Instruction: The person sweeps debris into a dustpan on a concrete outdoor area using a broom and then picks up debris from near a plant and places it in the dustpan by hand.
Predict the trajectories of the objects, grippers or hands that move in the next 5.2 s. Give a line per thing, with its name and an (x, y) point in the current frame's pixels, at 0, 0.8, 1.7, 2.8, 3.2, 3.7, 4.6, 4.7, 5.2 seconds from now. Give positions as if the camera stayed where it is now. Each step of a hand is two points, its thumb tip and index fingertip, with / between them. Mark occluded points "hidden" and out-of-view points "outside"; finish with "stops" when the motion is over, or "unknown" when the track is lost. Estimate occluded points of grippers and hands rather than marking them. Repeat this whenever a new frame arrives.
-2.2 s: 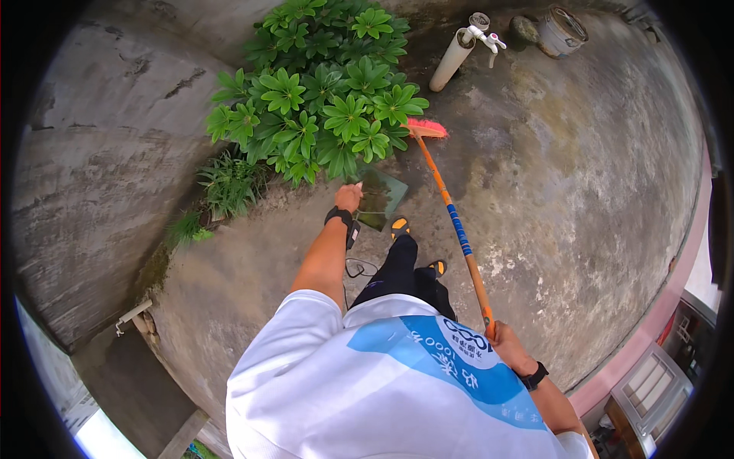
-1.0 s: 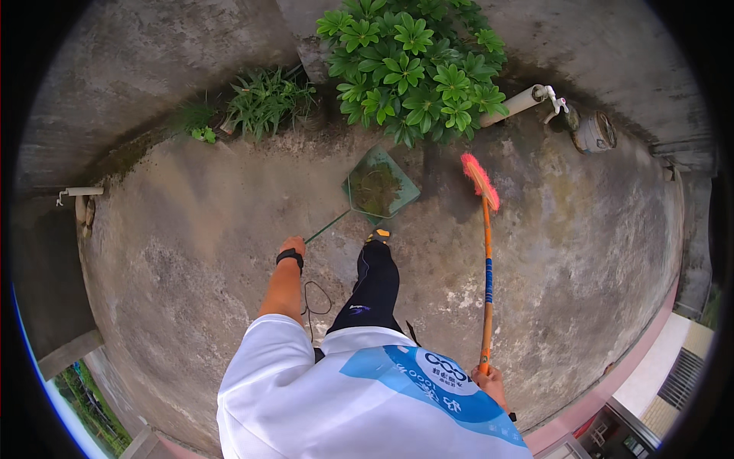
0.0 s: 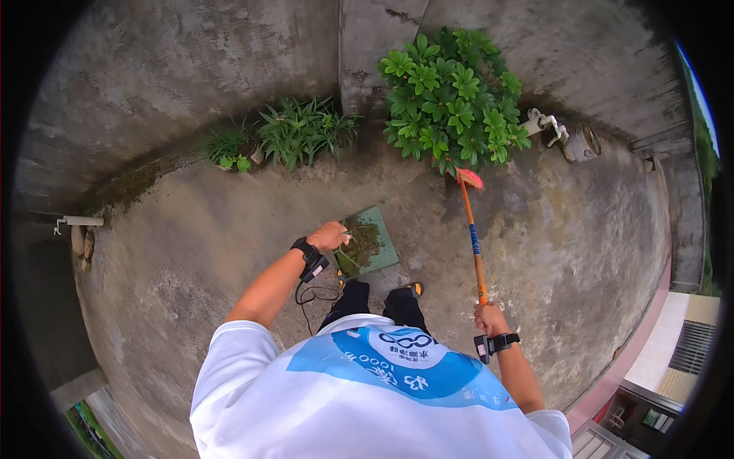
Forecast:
orange broom with pink bristles: (474, 235) (437, 215) (369, 243) (386, 228) (359, 168) (331, 147) (303, 240) (303, 246) (311, 286)
green long-handled dustpan: (365, 242) (264, 229) (261, 200) (291, 210) stops
left hand: (349, 236)/(343, 241) (202, 226)/(195, 243) (212, 189)/(205, 202) (259, 199)/(257, 205) (266, 170)/(267, 162) (267, 160)/(271, 152) (163, 239)/(168, 238) (159, 238)/(165, 240) (139, 245)/(145, 251)
right hand: (478, 309)/(477, 310) (442, 306)/(441, 308) (371, 347)/(371, 351) (389, 318)/(391, 318) (368, 196)/(365, 210) (324, 157)/(323, 165) (367, 160)/(371, 162) (365, 163)/(369, 164) (356, 175)/(363, 173)

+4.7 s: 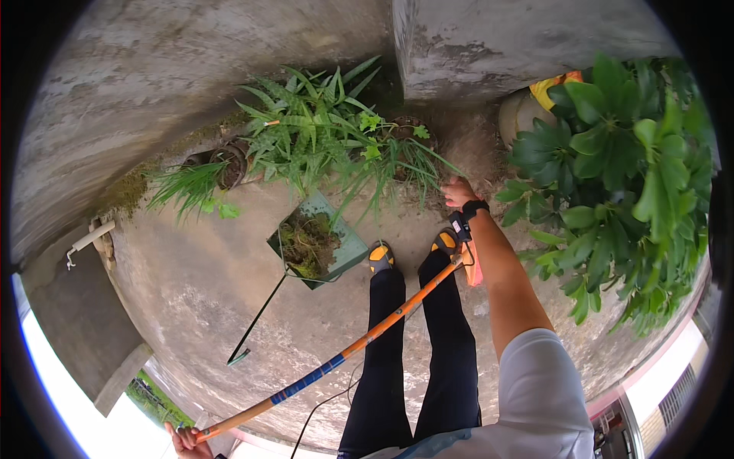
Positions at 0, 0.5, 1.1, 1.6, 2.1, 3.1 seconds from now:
orange broom with pink bristles: (337, 360) (350, 371) (328, 361) (346, 376) outside (376, 416)
left hand: (171, 436)/(177, 437) (157, 437)/(168, 449) (161, 425)/(161, 426) (160, 456)/(154, 442) unknown
right hand: (437, 186)/(444, 182) (419, 180)/(430, 176) (472, 199)/(476, 197) (449, 276)/(459, 265) (418, 336)/(414, 338) (387, 333)/(389, 324)

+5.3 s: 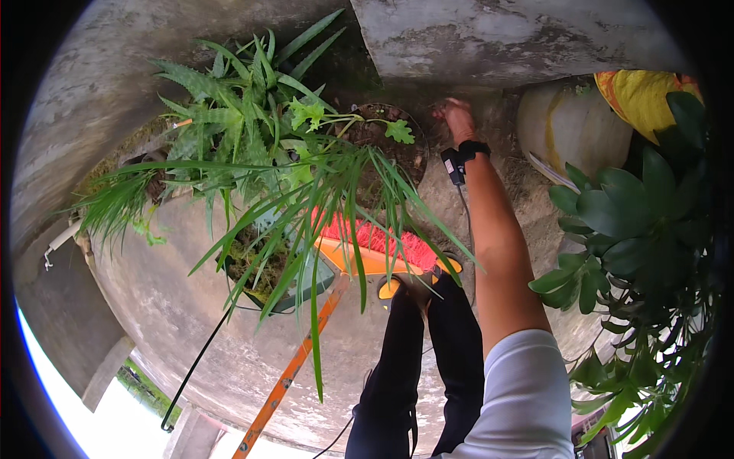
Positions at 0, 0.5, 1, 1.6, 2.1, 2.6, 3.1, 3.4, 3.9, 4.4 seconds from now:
orange broom with pink bristles: hidden (250, 417) (260, 458) outside outside outside outside outside outside outside
right hand: (443, 103)/(436, 102) (421, 179)/(420, 183) (377, 358)/(386, 346) (367, 438)/(369, 440) (361, 442)/(363, 448) (361, 452)/(364, 454) (366, 451)/(369, 449) (374, 417)/(377, 415) (482, 415)/(479, 417) outside

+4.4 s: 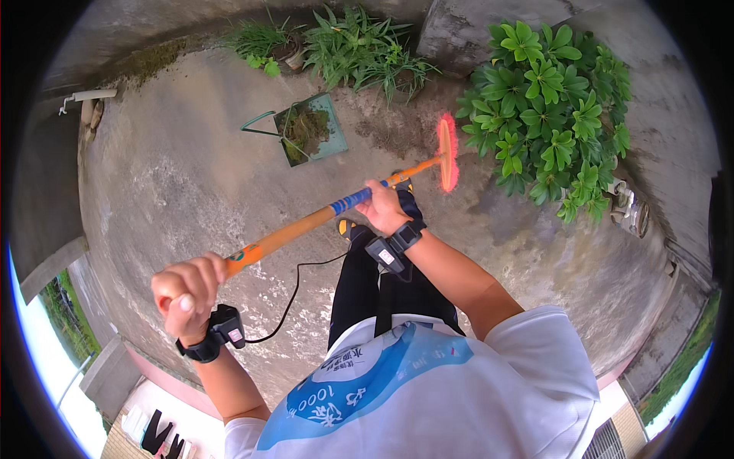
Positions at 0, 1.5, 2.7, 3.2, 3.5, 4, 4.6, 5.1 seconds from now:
orange broom with pink bristles: (347, 203) (367, 150) (277, 160) (225, 161) (235, 120) (208, 137) (299, 195) (317, 244)
left hand: (197, 296)/(192, 303) (252, 172)/(247, 197) (145, 214)/(150, 232) (118, 225)/(123, 244) (114, 165)/(117, 186) (67, 208)/(82, 212) (214, 139)/(220, 131) (273, 139)/(273, 116)
right hand: (371, 180)/(371, 185) (370, 154)/(370, 158) (288, 164)/(287, 169) (240, 166)/(243, 171) (254, 121)/(255, 125) (241, 131)/(243, 135) (344, 268)/(325, 266) (300, 371)/(304, 371)

